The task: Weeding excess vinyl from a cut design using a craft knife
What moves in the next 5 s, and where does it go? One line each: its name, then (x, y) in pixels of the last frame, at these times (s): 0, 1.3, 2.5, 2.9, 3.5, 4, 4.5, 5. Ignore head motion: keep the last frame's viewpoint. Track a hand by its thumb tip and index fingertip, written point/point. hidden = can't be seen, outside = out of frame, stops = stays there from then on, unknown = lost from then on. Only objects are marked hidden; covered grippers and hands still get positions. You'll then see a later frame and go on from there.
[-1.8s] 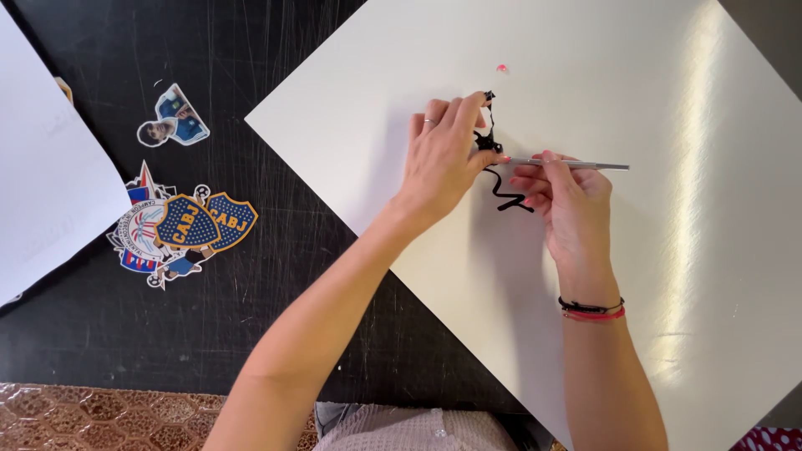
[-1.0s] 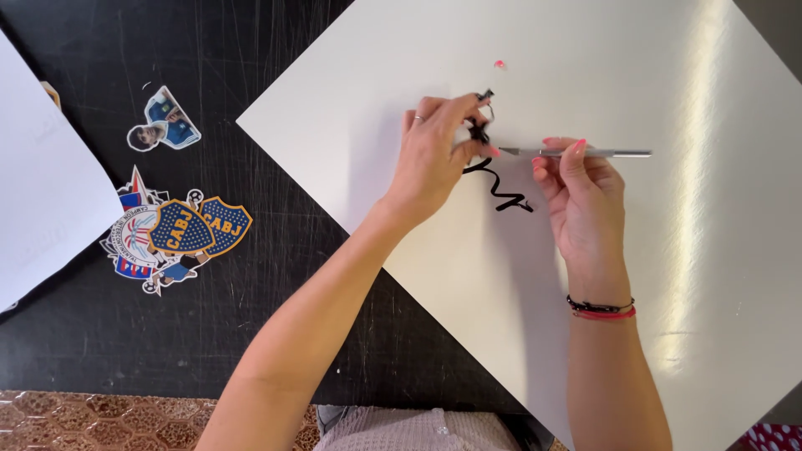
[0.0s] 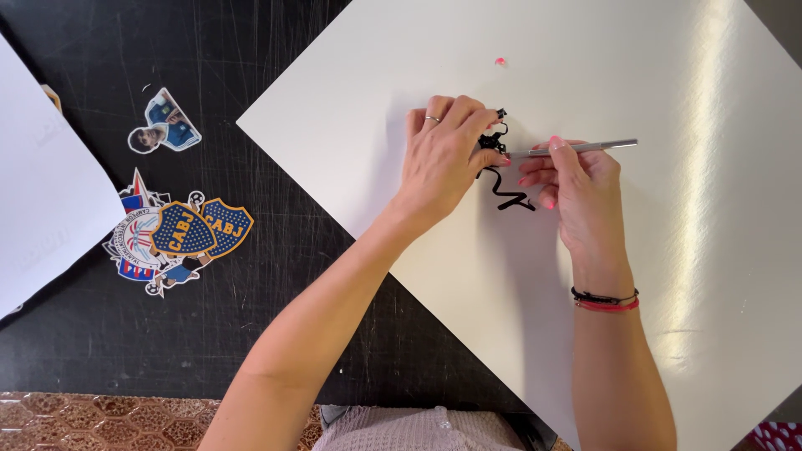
silver craft knife: (571, 149) (523, 170) (595, 146) (602, 142) (606, 173) (624, 163) (530, 25) (598, 99)
crumpled wad of black vinyl: (491, 139) (414, 94) (429, 100) (425, 105) (425, 105) (420, 105) (412, 103) (414, 102)
left hand: (507, 159)/(496, 124) (423, 99)/(428, 88) (437, 106)/(436, 84) (435, 103)/(437, 86) (433, 109)/(439, 88) (431, 104)/(434, 84) (420, 107)/(419, 83) (422, 103)/(423, 80)
right hand: (555, 140)/(537, 153) (497, 185)/(498, 184) (624, 145)/(600, 152) (611, 194)/(620, 171) (597, 228)/(634, 204) (602, 212)/(640, 197) (518, 58)/(510, 43) (561, 110)/(603, 100)

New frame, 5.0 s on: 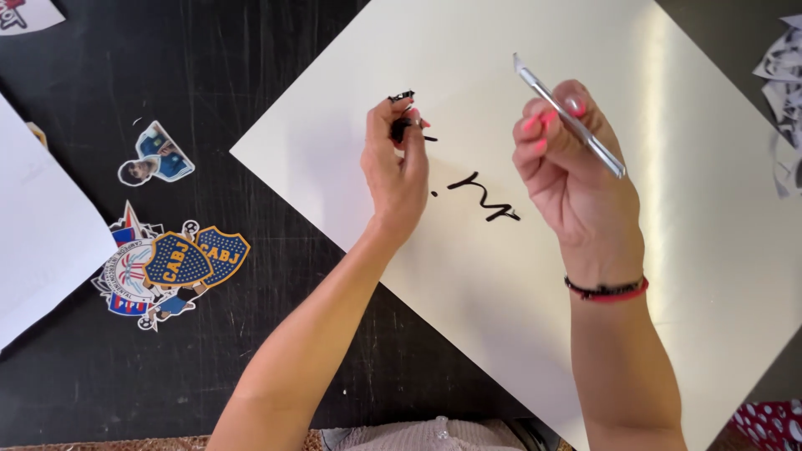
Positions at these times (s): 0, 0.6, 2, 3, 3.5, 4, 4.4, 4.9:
silver craft knife: (570, 119) (681, 285) outside outside outside outside (781, 407) (787, 408)
crumpled wad of black vinyl: (401, 127) (406, 130) (410, 137) (400, 139) (388, 135) (401, 156) (393, 164) (397, 163)
left hand: (408, 128)/(408, 107) (416, 120)/(415, 108) (413, 134)/(420, 124) (404, 135)/(411, 127) (386, 133)/(390, 151) (408, 149)/(413, 140) (397, 157)/(404, 149) (402, 156)/(409, 148)
right hand: (539, 130)/(574, 120) (685, 339)/(723, 309) outside outside unknown

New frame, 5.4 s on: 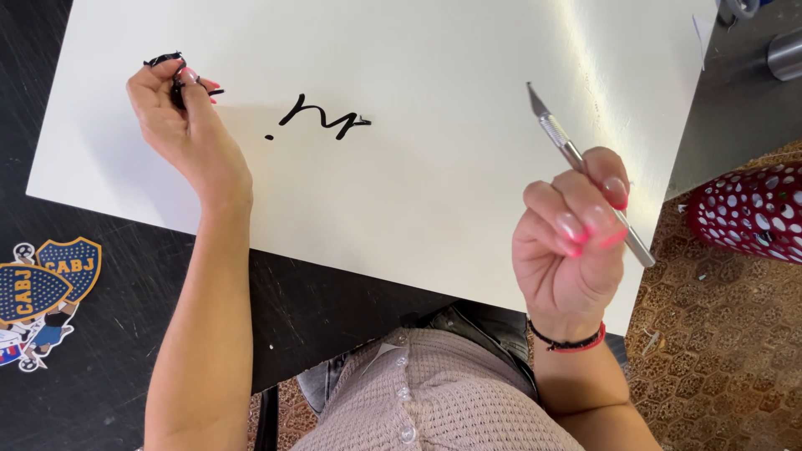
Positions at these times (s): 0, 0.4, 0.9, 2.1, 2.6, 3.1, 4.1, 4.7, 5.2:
silver craft knife: (588, 174) (586, 194) (560, 178) (352, 60) (352, 66) (354, 60) stops
crumpled wad of black vinyl: (179, 91) (179, 90) (178, 90) (275, 72) (292, 79) (275, 80) (275, 81) (287, 84) (200, 31)
left hand: (182, 83)/(183, 70) (184, 84)/(185, 71) (184, 81)/(178, 67) (284, 85)/(273, 66) (307, 94)/(289, 72) (287, 98)/(281, 75) (298, 98)/(276, 69) (311, 98)/(289, 78) (215, 33)/(218, 14)
right hand: (605, 229)/(614, 197) (569, 190)/(587, 201) (571, 176)/(556, 173) (318, 52)/(328, 81) (319, 62)/(325, 94) (322, 51)/(332, 81) (325, 53)/(332, 82) (328, 57)/(334, 90) (335, 46)/(334, 71)

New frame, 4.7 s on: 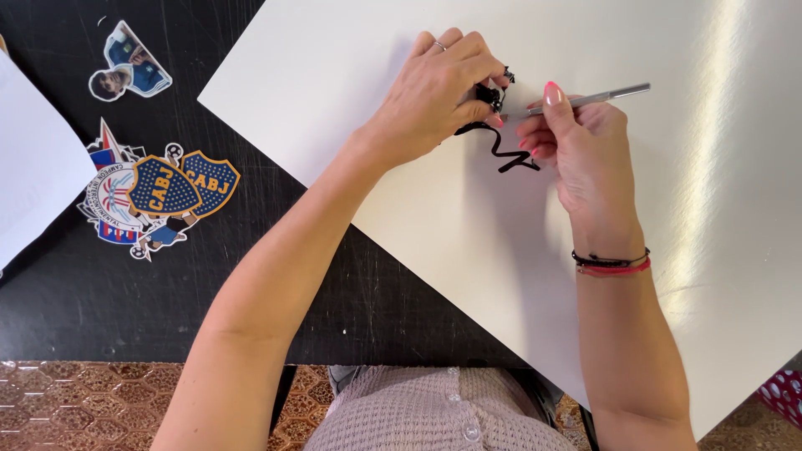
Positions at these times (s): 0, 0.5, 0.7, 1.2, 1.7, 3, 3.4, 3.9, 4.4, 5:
silver craft knife: (576, 103) (583, 106) (570, 105) (519, 117) (529, 139) (531, 118) (495, 122) (574, 137) (619, 129) (640, 167)
crumpled wad of black vinyl: (490, 94) (453, 17) (442, 8) (438, 13) (444, 15) (436, 14) (439, 18) (451, 17) (529, 94) (580, 133)
short black vinyl strip: (467, 128) (467, 128) (467, 128) (467, 128) (467, 128) (469, 127) (462, 130) (499, 117) (558, 98) hidden
left hand: (506, 117)/(496, 89) (471, 29)/(477, 5) (454, 6)/outside (450, 6)/outside (454, 11)/outside (449, 12)/outside (449, 16)/outside (464, 20)/(479, 2) (548, 77)/(545, 114) (583, 134)/(586, 82)
right hand: (547, 86)/(528, 116) (573, 86)/(549, 105) (545, 111)/(550, 101) (508, 154)/(504, 121) (515, 148)/(513, 141) (514, 113)/(512, 116) (502, 178)/(480, 129) (541, 128)/(548, 135) (549, 130)/(585, 115) (580, 151)/(606, 180)

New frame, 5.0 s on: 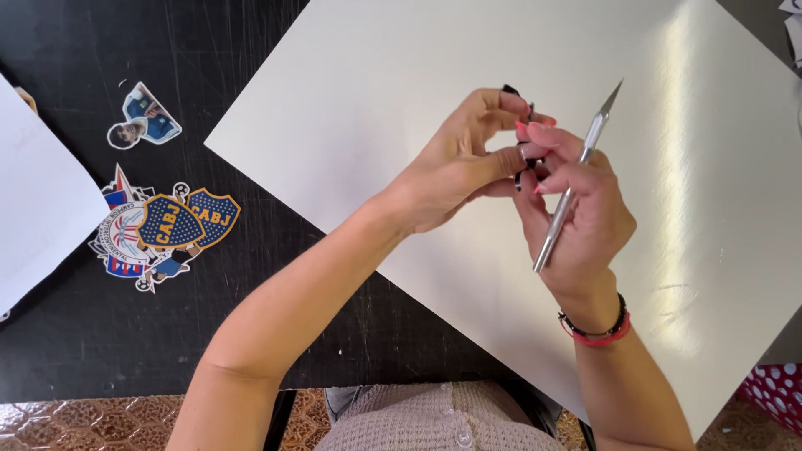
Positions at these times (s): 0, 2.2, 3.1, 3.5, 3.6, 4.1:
silver craft knife: (578, 177) outside outside outside outside outside
crumpled wad of black vinyl: (528, 153) outside outside outside outside outside
left hand: (529, 154)/(529, 113) (462, 91)/(420, 145) (441, 72)/(404, 132) (439, 67)/(403, 127) (437, 66)/(402, 126) (425, 58)/(389, 119)
right hand: (530, 168)/(551, 188) outside outside outside outside outside

